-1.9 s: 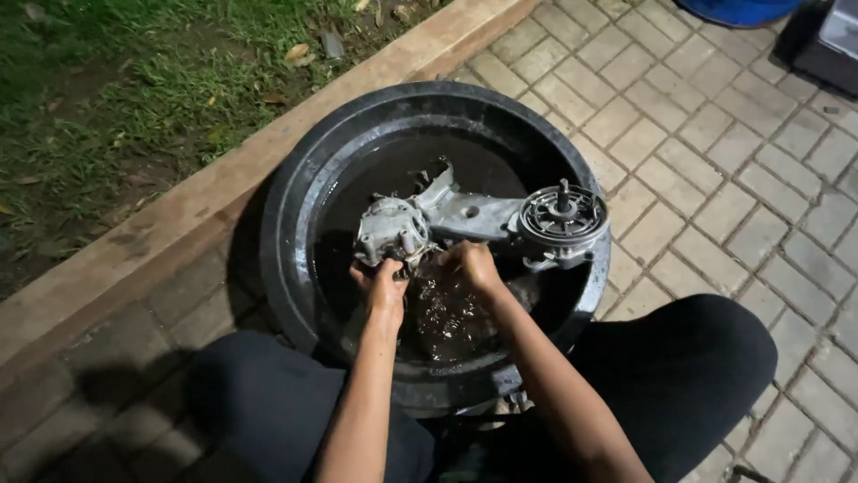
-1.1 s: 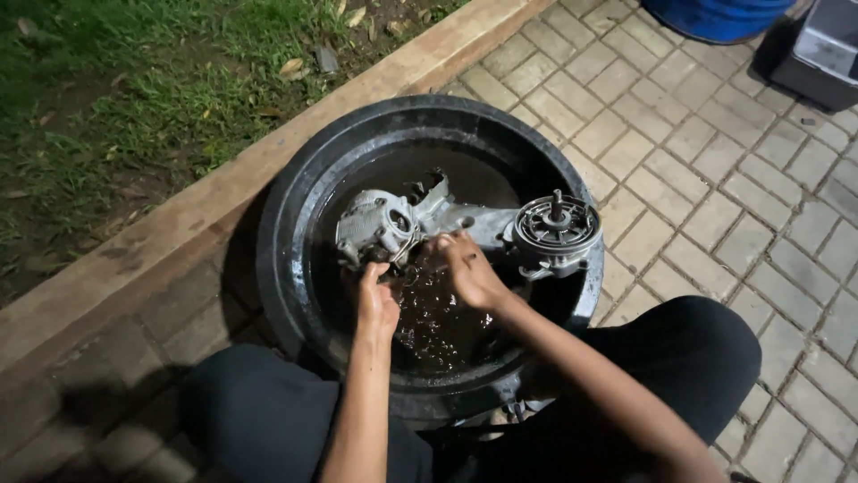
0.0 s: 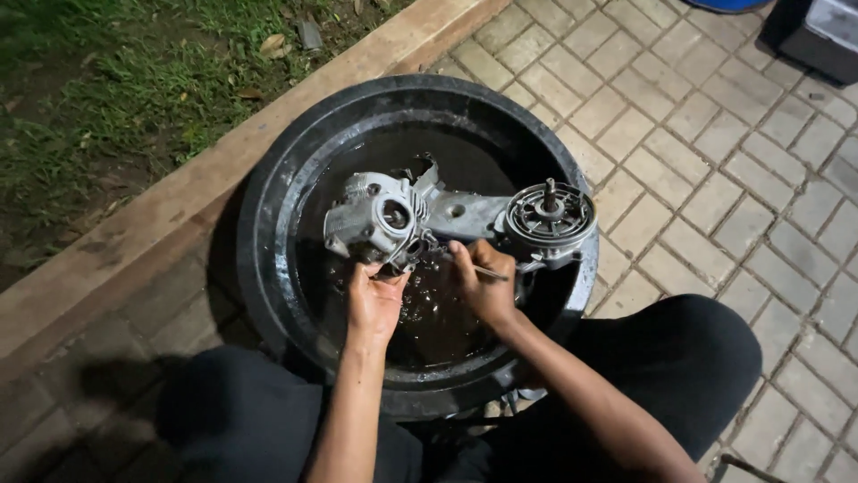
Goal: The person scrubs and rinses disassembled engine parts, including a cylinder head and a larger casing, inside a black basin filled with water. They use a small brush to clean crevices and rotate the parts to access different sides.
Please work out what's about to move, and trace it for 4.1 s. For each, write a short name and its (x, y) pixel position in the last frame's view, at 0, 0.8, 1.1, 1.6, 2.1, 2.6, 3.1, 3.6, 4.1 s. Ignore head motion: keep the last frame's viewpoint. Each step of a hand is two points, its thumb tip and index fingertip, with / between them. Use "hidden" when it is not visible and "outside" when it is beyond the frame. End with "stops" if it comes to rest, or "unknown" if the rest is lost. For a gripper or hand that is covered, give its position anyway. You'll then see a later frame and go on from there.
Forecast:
silver metal cylinder head: (377, 224) (393, 241) (445, 263) (449, 274) (434, 278) (434, 283) (433, 292) (430, 297) (422, 314)
left hand: (383, 263)/(387, 245) (407, 282)/(353, 249) (440, 313)/(412, 268) (460, 322)/(415, 255) (437, 309)/(398, 264) (447, 301)/(402, 274) (430, 302)/(405, 283) (446, 308)/(400, 298) (411, 299)/(398, 304)
right hand: (452, 247)/(465, 271) (445, 211)/(436, 240) (466, 233)/(445, 244) (472, 247)/(453, 256) (468, 247)/(454, 263) (459, 243)/(453, 259) (459, 245)/(447, 267) (445, 263)/(436, 281) (436, 291)/(422, 310)

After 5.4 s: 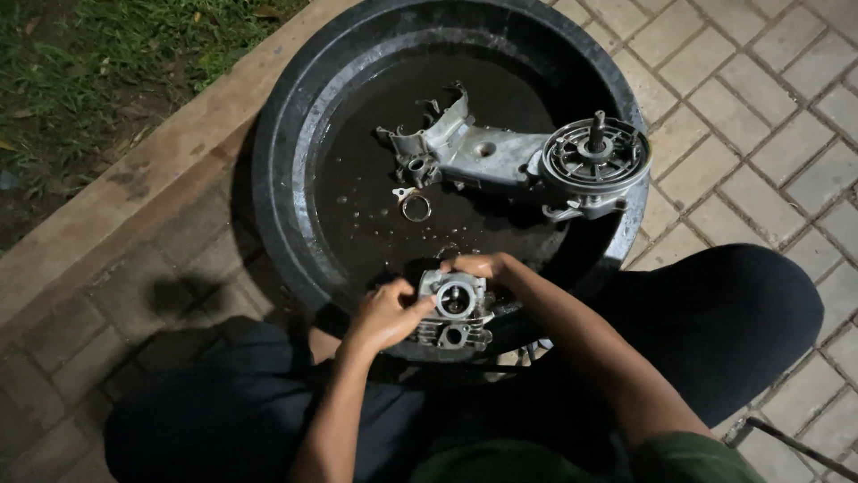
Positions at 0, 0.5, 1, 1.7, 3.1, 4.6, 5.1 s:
silver metal cylinder head: (452, 309) (451, 312) (451, 312) (450, 313) (452, 309) (455, 305) (425, 285)
left hand: (436, 301)/(413, 297) (444, 311)/(441, 278) (439, 308)/(425, 271) (463, 320)/(433, 271) (463, 309)/(429, 267) (452, 304)/(438, 267) (427, 293)/(401, 253)
right hand: (439, 277)/(437, 287) (443, 299)/(440, 291) (427, 278)/(439, 287) (425, 283)/(442, 287) (418, 279)/(438, 288) (444, 249)/(461, 258) (461, 247)/(477, 247)

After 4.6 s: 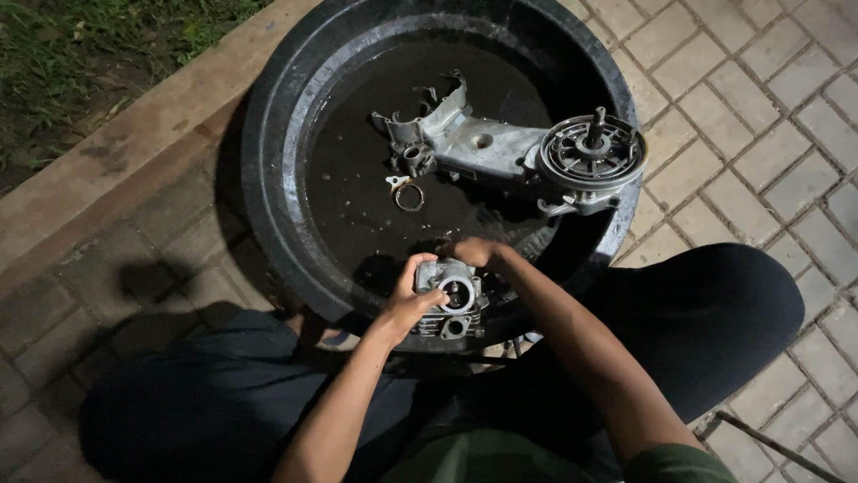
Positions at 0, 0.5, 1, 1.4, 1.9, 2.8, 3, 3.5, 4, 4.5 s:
silver metal cylinder head: (449, 298) (422, 277) (374, 221) (383, 221) (386, 219) (389, 230) (391, 232) (382, 229) stops
small thin cleaning brush: hidden hidden (471, 251) (431, 287) (427, 287) hidden hidden hidden hidden hidden
left hand: (448, 297)/(434, 258) (424, 285)/(399, 243) (386, 239)/(335, 207) (400, 242)/(348, 214) (400, 240)/(349, 213) (399, 241)/(352, 218) (398, 240)/(353, 218) (394, 237)/(347, 218) (397, 235)/(351, 215) (400, 239)/(352, 213)
right hand: (439, 241)/(454, 251) (455, 239)/(470, 240) (458, 250)/(461, 251) (417, 278)/(421, 281) (411, 275)/(425, 275) (442, 291)/(434, 274) (443, 286)/(440, 267) (428, 261)/(416, 252) (435, 268)/(422, 254) (440, 291)/(448, 298)

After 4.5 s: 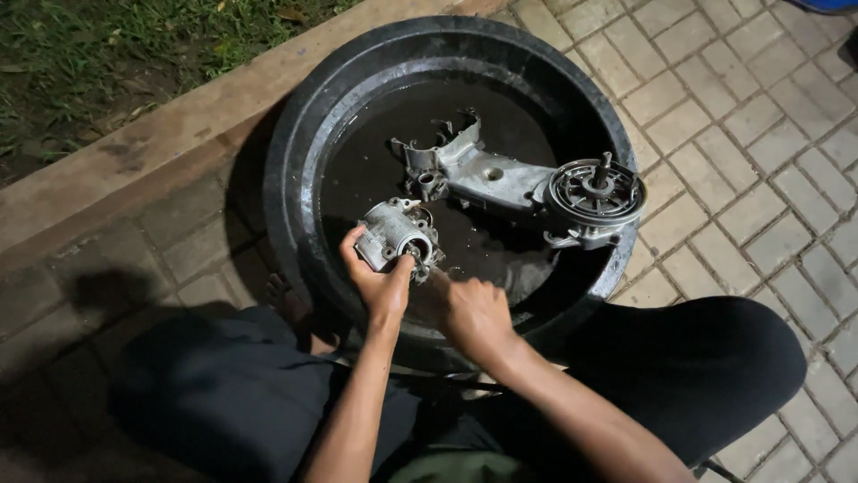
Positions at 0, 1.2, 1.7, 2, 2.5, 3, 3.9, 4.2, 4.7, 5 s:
left hand: (409, 255)/(367, 226) (412, 256)/(373, 227) (412, 259)/(374, 230) (408, 255)/(371, 227) (413, 258)/(374, 228) (407, 255)/(364, 232) (395, 257)/(354, 234) (399, 259)/(359, 230) (389, 256)/(344, 230) (392, 253)/(342, 230)
right hand: (446, 305)/(452, 313) (447, 298)/(431, 260) (446, 302)/(433, 265) (442, 300)/(430, 265) (449, 320)/(437, 291) (443, 310)/(427, 278) (442, 306)/(433, 291) (443, 311)/(441, 303) (449, 285)/(446, 253) (451, 271)/(441, 253)

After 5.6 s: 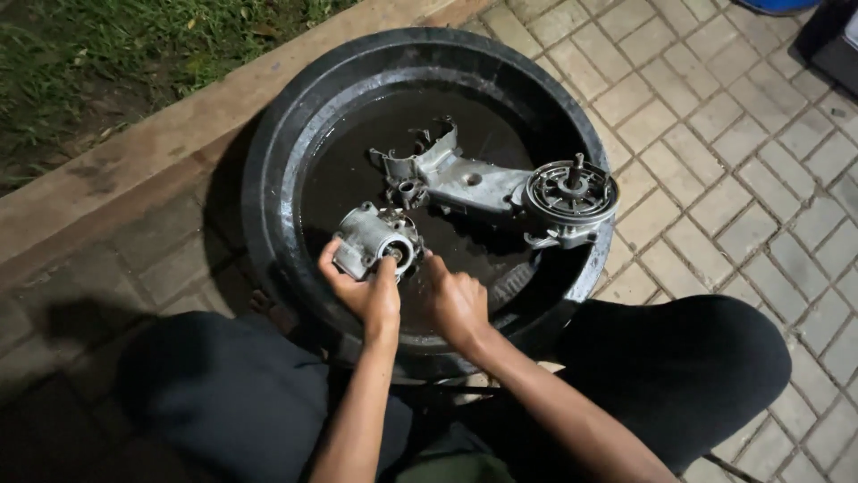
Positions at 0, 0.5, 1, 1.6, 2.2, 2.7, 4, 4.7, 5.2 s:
silver metal cylinder head: (377, 243) (379, 244) (376, 245) (375, 245) (388, 240) (390, 254) (422, 216) (367, 203) (364, 203)
small thin cleaning brush: (425, 251) (437, 264) (438, 263) (432, 259) (446, 255) (457, 252) (487, 215) (435, 252) (427, 262)
left hand: (391, 254)/(343, 237) (381, 249)/(338, 235) (377, 250)/(335, 237) (379, 254)/(337, 239) (386, 252)/(350, 226) (382, 274)/(354, 239) (398, 242)/(410, 215) (351, 236)/(349, 209) (355, 234)/(350, 209)
right hand: (424, 287)/(426, 262) (446, 274)/(437, 265) (440, 273)/(430, 272) (440, 279)/(433, 267) (432, 285)/(431, 267) (462, 271)/(452, 274) (476, 206)/(470, 200) (457, 290)/(442, 265) (444, 291)/(430, 281)

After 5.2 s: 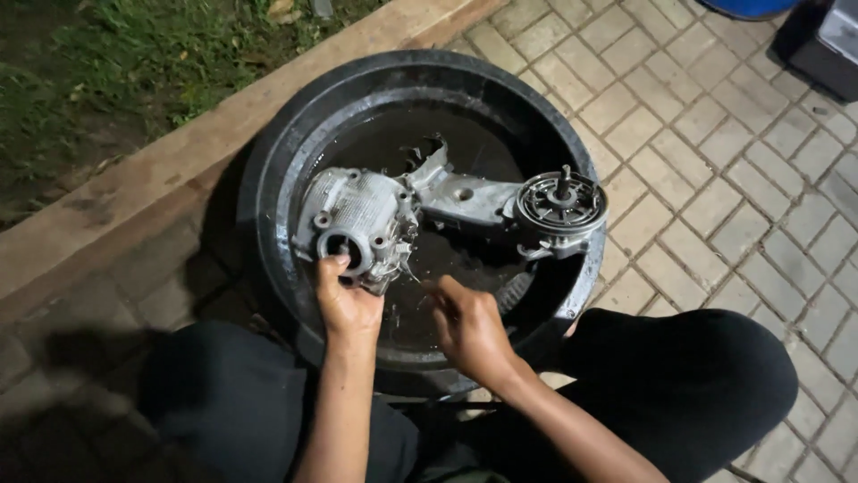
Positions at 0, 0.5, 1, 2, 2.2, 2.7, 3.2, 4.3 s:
silver metal cylinder head: (355, 227) (363, 224) (376, 224) (352, 220) (350, 221) (349, 220) (366, 228) (364, 224)
small thin cleaning brush: (420, 282) hidden hidden (433, 288) (422, 274) (441, 252) (437, 241) (408, 270)
left hand: (348, 258)/(342, 234) (366, 249)/(350, 234) (376, 243)/(363, 229) (350, 239)/(335, 225) (353, 240)/(336, 224) (355, 242)/(335, 227) (361, 229)/(343, 224) (361, 233)/(343, 225)
right hand: (437, 309)/(423, 301) (431, 314)/(424, 308) (427, 303)/(425, 299) (447, 317)/(444, 309) (437, 305)/(434, 294) (437, 274)/(443, 279) (428, 254)/(420, 257) (409, 279)/(406, 285)

